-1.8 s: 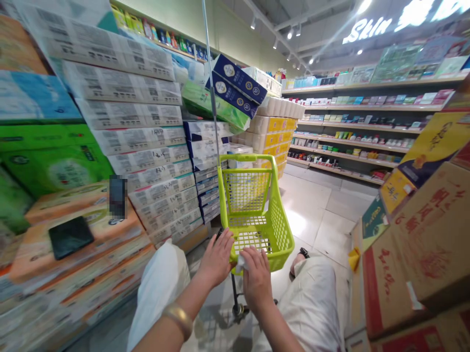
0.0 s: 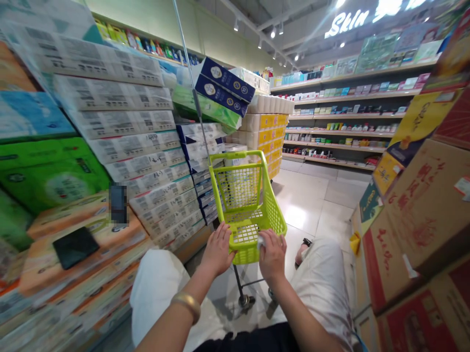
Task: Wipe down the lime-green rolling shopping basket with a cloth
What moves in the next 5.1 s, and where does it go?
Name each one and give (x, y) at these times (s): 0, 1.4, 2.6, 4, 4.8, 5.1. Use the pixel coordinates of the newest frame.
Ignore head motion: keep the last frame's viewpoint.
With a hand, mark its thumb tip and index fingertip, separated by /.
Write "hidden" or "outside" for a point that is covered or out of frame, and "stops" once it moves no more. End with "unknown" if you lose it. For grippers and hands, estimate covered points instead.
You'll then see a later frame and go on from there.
lime-green rolling shopping basket: (245, 208) (243, 209) (243, 209) (241, 212) (238, 216) (237, 217)
small white cloth: (261, 242) (235, 254) (237, 254) (270, 244) (236, 262) (226, 265)
left hand: (232, 249)/(232, 232) (228, 254)/(231, 234) (229, 255)/(232, 235) (230, 257)/(232, 238) (204, 261)/(212, 241) (195, 260)/(200, 230)
right hand: (265, 245)/(258, 234) (241, 259)/(231, 249) (243, 258)/(234, 248) (272, 248)/(266, 238) (240, 266)/(231, 260) (230, 270)/(222, 265)

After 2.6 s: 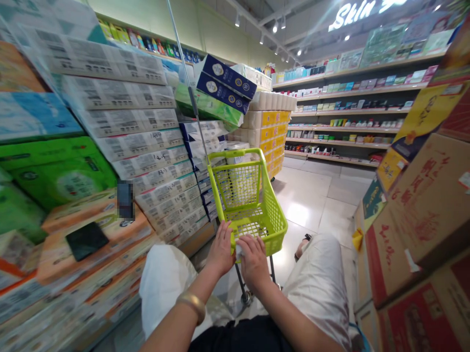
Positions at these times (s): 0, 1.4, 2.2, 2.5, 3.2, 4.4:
lime-green rolling shopping basket: (245, 205) (243, 208) (241, 212) (239, 213) (246, 214) (248, 215)
small white cloth: (239, 248) (272, 239) (239, 256) (229, 259) (246, 256) (255, 246)
left hand: (231, 250)/(235, 231) (233, 251)/(235, 234) (208, 255)/(215, 236) (200, 254)/(204, 225) (231, 272)/(237, 255) (239, 274)/(238, 265)
right hand: (245, 252)/(237, 243) (274, 243)/(268, 233) (243, 259)/(234, 254) (233, 263)/(225, 259) (249, 257)/(239, 248) (258, 245)/(250, 239)

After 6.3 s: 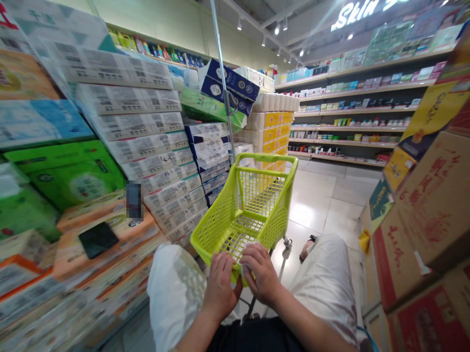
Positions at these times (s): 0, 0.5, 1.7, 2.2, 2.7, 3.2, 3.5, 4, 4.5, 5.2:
small white cloth: (245, 269) (251, 260) (248, 264) (244, 265) (250, 253) (254, 247) (249, 258) (244, 266) (243, 267) (253, 247)
right hand: (247, 266)/(239, 263) (251, 257)/(243, 254) (247, 262)/(240, 262) (244, 265)/(237, 264) (250, 255)/(243, 253) (253, 247)/(247, 244) (249, 255)/(242, 254) (245, 264)/(237, 263) (244, 267)/(236, 264) (253, 246)/(246, 243)

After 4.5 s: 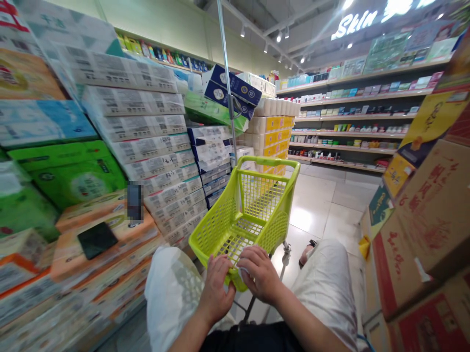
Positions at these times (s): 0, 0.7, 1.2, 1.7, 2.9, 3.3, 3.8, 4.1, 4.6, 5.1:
lime-green rolling shopping basket: (246, 218) (246, 218) (246, 219) (246, 219) (252, 226) (262, 227) (267, 225) (265, 224) stops
small white cloth: (243, 271) (253, 251) (252, 253) (253, 254) (230, 272) (227, 270) (268, 245) (266, 243) (267, 241) (271, 237)
left hand: (230, 282)/(235, 270) (229, 282)/(235, 269) (229, 283)/(235, 270) (228, 284)/(234, 270) (206, 269)/(209, 280) (216, 258)/(222, 251) (241, 270)/(243, 250) (240, 278)/(243, 252) (236, 277)/(239, 252) (235, 277)/(238, 253)
right hand: (244, 270)/(235, 267) (253, 249)/(246, 246) (253, 254)/(245, 249) (253, 253)/(245, 249) (232, 269)/(224, 268) (229, 272)/(221, 267) (270, 245)/(262, 237) (267, 246)/(259, 239) (268, 241)/(260, 236) (272, 237)/(265, 231)

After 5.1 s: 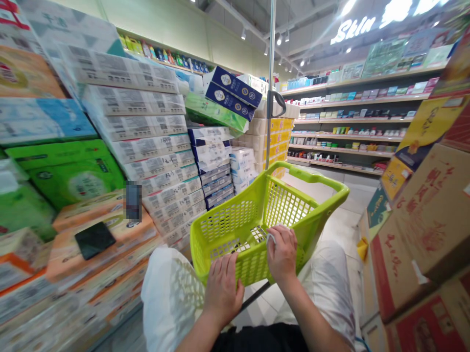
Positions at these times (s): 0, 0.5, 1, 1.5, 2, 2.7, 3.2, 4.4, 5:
small white cloth: (270, 239) (270, 240) (270, 241) (268, 242) (267, 244) (264, 244) (275, 238) (270, 241) (263, 246)
right hand: (271, 239)/(265, 232) (272, 240)/(266, 231) (272, 242)/(265, 232) (270, 243)/(263, 234) (269, 245)/(262, 235) (267, 246)/(259, 237) (276, 242)/(269, 233) (272, 244)/(266, 231) (265, 248)/(258, 236)

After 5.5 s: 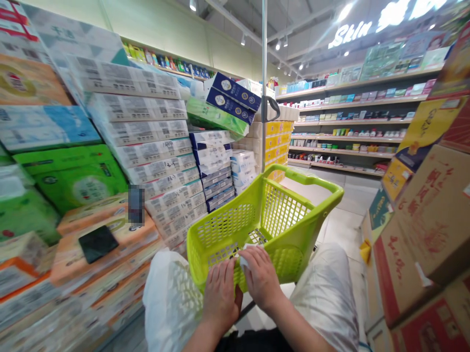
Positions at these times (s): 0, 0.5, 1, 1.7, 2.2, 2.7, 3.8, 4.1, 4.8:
small white cloth: (245, 259) (242, 258) (263, 246) (245, 258) (260, 250) (269, 244) (265, 246) stops
right hand: (249, 266)/(238, 254) (245, 269)/(233, 260) (265, 253)/(256, 242) (250, 266)/(237, 256) (261, 256)/(252, 244) (272, 249)/(265, 237) (268, 252)/(260, 240) stops

